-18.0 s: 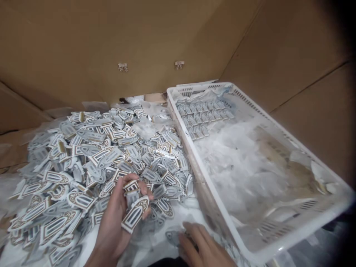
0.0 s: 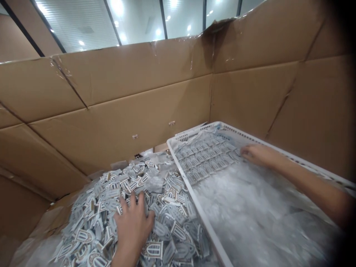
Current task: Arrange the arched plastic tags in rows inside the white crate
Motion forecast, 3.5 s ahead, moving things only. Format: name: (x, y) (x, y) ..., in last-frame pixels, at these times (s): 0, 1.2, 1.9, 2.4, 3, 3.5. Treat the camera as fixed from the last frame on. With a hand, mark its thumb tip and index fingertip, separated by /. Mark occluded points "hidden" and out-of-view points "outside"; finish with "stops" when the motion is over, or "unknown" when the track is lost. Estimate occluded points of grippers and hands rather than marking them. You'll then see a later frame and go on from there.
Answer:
bunch of gray and white arched plastic tags: hidden (172, 177) (170, 178) (163, 182) (149, 182) (151, 195)
left hand: (145, 207)/(141, 192) (182, 177)/(169, 175) (179, 177)/(167, 173) (173, 178)/(168, 175) (155, 174)/(153, 172) (150, 182)/(148, 181)
right hand: (244, 152)/(243, 155) (246, 152)/(245, 155) (248, 152)/(246, 155) (248, 153)/(245, 155) (247, 155)/(245, 157) (204, 174)/(201, 175)

